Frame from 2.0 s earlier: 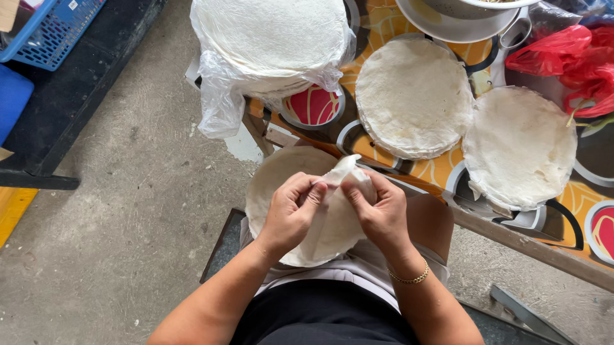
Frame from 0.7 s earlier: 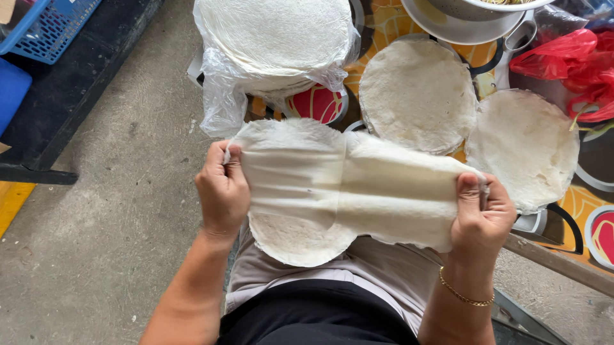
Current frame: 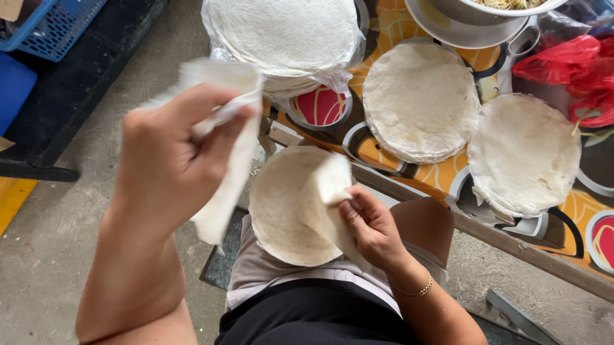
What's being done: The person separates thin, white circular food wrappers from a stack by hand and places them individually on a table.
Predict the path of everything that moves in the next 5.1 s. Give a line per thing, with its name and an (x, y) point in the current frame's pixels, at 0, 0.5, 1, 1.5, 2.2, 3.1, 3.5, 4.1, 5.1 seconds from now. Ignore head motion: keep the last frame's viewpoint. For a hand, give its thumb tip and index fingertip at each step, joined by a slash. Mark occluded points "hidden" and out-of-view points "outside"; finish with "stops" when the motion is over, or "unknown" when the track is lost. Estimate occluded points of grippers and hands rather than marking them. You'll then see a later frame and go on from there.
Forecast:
thin white round wrapper: (228, 153) (347, 162) (477, 64) (424, 106) (427, 112) stops
thin white round wrapper: (333, 206) (321, 216) (321, 216) (321, 216) (317, 208) (337, 206) (327, 210) (322, 213) (338, 213)
left hand: (243, 108)/(239, 101) (400, 156)/(403, 147) (465, 43)/(463, 34) (370, 149)/(390, 139) (279, 192)/(267, 166) (288, 216)/(297, 205) (298, 232)/(294, 214) (314, 237)/(303, 203) (314, 236)/(319, 215)
right hand: (345, 208)/(338, 207) (374, 192)/(402, 158) (524, 80)/(530, 74) (453, 151)/(449, 137) (347, 206)/(358, 187) (353, 242)/(347, 236) (335, 247)/(328, 239) (323, 230)/(323, 227) (337, 219)/(339, 206)

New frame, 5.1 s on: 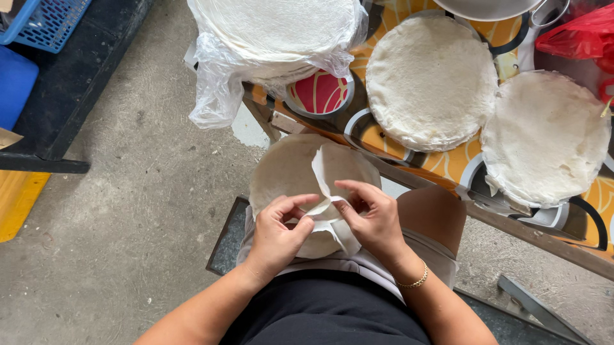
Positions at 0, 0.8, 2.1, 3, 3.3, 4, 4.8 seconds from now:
thin white round wrapper: (336, 196) (341, 195) (347, 208) (366, 197) (428, 183) (517, 116) (416, 81)
thin white round wrapper: (319, 220) (318, 227) (332, 218) (345, 211) (352, 187) (242, 152) (281, 148)
left hand: (312, 220)/(317, 199) (315, 219)/(321, 196) (331, 205)/(335, 185) (345, 193)/(338, 191) (324, 168)/(322, 169) (224, 128)/(239, 140) (268, 130)/(278, 121)
right hand: (336, 203)/(338, 189) (339, 203)/(335, 188) (339, 206)/(346, 180) (372, 187)/(371, 184) (464, 163)/(457, 169) (590, 85)/(572, 85) (462, 89)/(487, 50)

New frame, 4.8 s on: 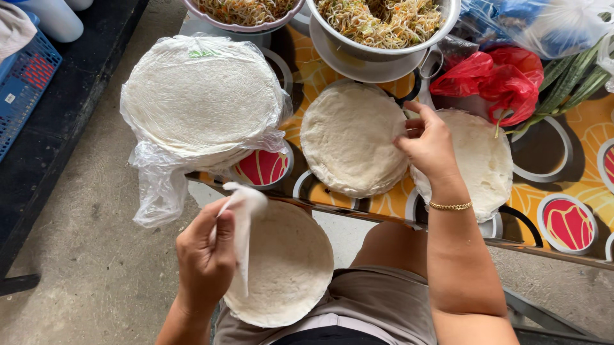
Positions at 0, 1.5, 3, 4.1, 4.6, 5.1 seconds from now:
thin white round wrapper: (242, 230) (353, 143) stops
thin white round wrapper: (280, 263) (280, 263) (288, 253) (288, 255) (287, 248) (283, 253)
left hand: (227, 213)/(237, 201) (269, 222)/(269, 197) (265, 291)/(269, 273) (262, 271)/(252, 232) (268, 288)/(251, 260) (262, 287)/(216, 248)
right hand: (394, 138)/(406, 104) (393, 195)/(380, 187) (273, 284)/(277, 285) (271, 274)/(280, 273) (273, 284)/(263, 259) (272, 268)/(269, 261)

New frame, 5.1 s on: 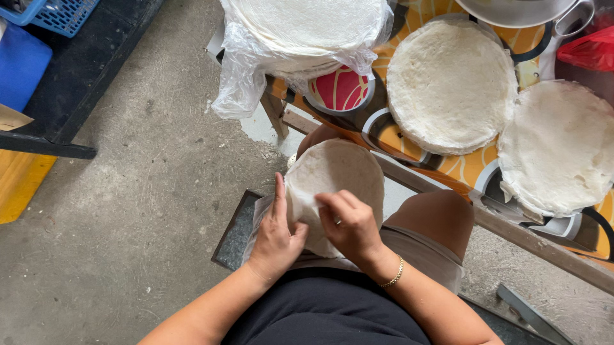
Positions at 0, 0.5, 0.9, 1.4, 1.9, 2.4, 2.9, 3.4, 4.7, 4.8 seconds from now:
thin white round wrapper: (336, 194) (335, 193) (334, 192) (334, 191) (328, 183) (333, 189) (335, 185) (335, 188) (510, 129) (506, 87)
small stack of white wrappers: (334, 197) (329, 202) (332, 197) (323, 204) (315, 207) (312, 212) (312, 209) (311, 211) (308, 203) (308, 202)
left hand: (305, 222)/(272, 171) (301, 200)/(304, 193) (300, 206)/(290, 191) (298, 205)/(287, 176) (285, 190)/(276, 170) (294, 173)/(293, 166) (283, 188)/(289, 177) (282, 195)/(289, 180) (263, 190)/(266, 180) (264, 189)/(266, 178)
right hand: (321, 206)/(320, 198) (322, 198)/(331, 194) (322, 213)/(330, 186) (338, 186)/(341, 179) (343, 174)/(347, 167) (326, 180)/(334, 174) (344, 194)/(336, 182) (334, 191)/(336, 191) (565, 77)/(543, 82) (544, 36)/(519, 62)

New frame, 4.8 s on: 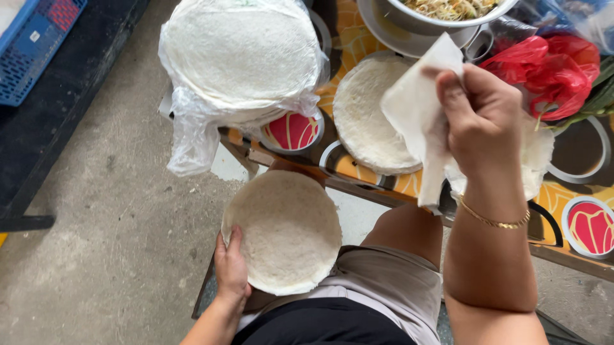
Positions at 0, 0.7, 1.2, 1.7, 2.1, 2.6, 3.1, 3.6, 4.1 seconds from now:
thin white round wrapper: (426, 115) (386, 109) (397, 109) stops
small stack of white wrappers: (282, 232) (278, 229) (291, 227) (309, 218) (316, 217) stops
left hand: (235, 228)/(237, 216) (232, 225)/(233, 212) (257, 259)/(249, 225) (302, 272)/(288, 220) (311, 267)/(292, 210) (305, 256)/(291, 212) (299, 249)/(284, 201) (300, 251)/(294, 203) (307, 234)/(293, 204)
right hand: (446, 69)/(434, 90) (429, 115)/(445, 89) (356, 191)/(353, 181) (296, 261)/(304, 248) (309, 256)/(309, 252) (309, 254)/(312, 254) (311, 244)/(314, 246) (312, 248)/(319, 246) (314, 239)/(313, 243)

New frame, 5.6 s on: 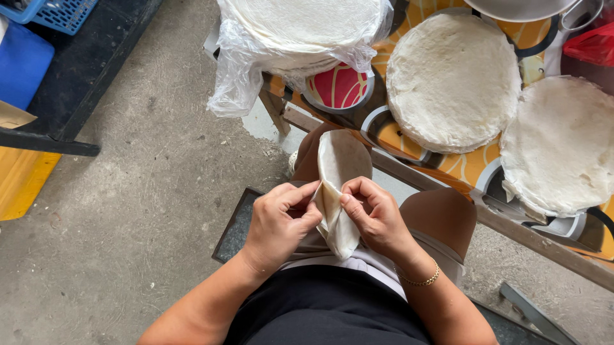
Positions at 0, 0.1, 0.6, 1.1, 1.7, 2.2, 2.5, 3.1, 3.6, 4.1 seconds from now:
small stack of white wrappers: (341, 194) (343, 193) (333, 194) (346, 194) (362, 211) (342, 192) (331, 192) (333, 194) stops
left hand: (318, 209)/(320, 182) (323, 209)/(326, 183) (305, 195)/(315, 175) (306, 184)/(309, 187) (346, 230)/(355, 219) (327, 230)/(322, 173) (308, 206)/(312, 180) (319, 210)/(323, 188) (322, 204)/(322, 180) (321, 217)/(315, 171)
right hand: (340, 201)/(340, 201) (334, 206)/(341, 200) (347, 194)/(339, 199) (393, 205)/(382, 207) (357, 219)/(367, 171) (367, 240)/(339, 218) (372, 218)/(360, 206) (324, 244)/(312, 207) (349, 201)/(347, 191) (344, 204)/(344, 197)

